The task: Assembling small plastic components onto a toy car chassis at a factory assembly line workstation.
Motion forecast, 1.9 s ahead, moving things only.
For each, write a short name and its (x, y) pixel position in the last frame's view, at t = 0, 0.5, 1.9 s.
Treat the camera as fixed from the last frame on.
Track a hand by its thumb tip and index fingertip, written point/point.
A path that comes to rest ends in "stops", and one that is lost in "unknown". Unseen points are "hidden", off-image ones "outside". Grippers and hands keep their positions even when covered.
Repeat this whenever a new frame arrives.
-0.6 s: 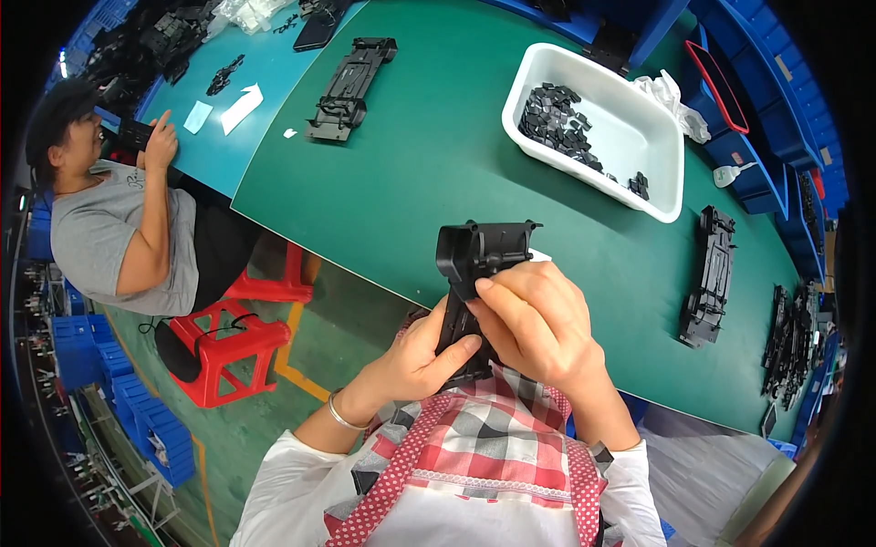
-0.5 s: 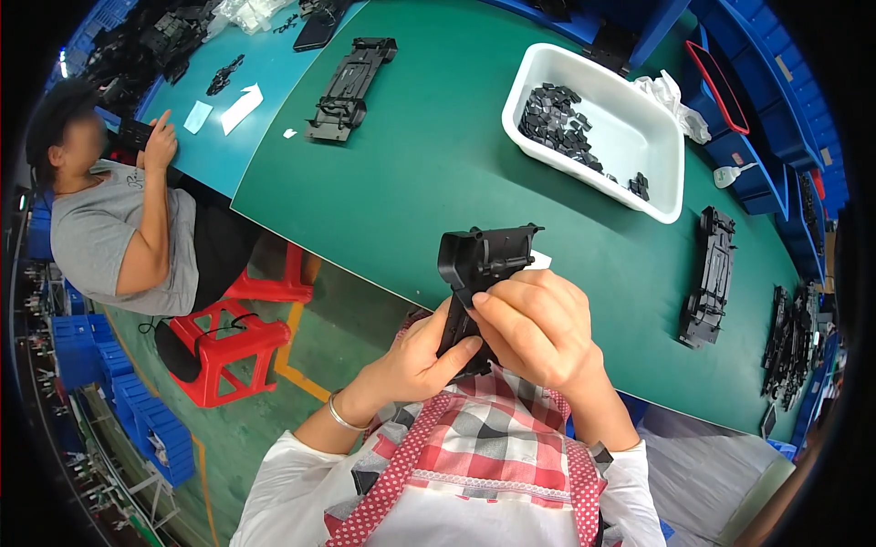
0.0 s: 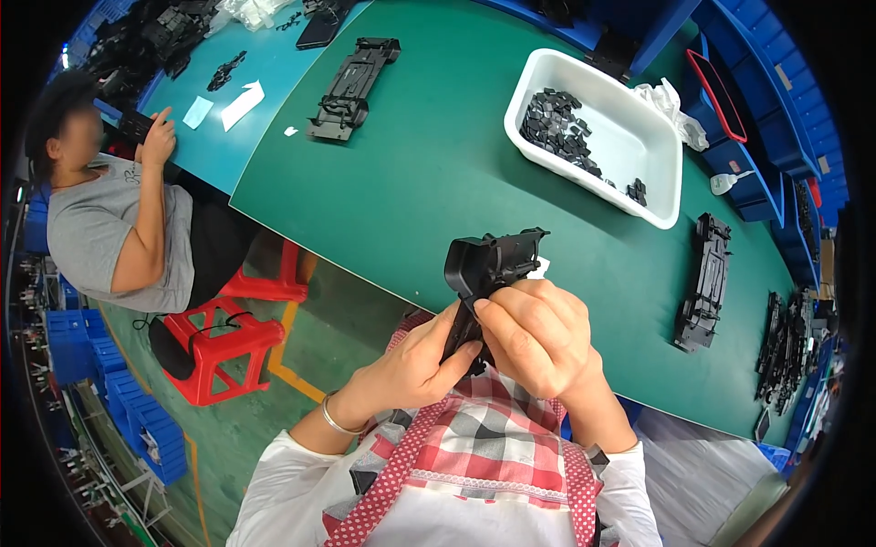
left hand: (471, 349)/(474, 295) (471, 354)/(486, 282) (444, 316)/(481, 257)
right hand: (493, 338)/(488, 299) (487, 280)/(489, 258) (508, 218)/(514, 196)

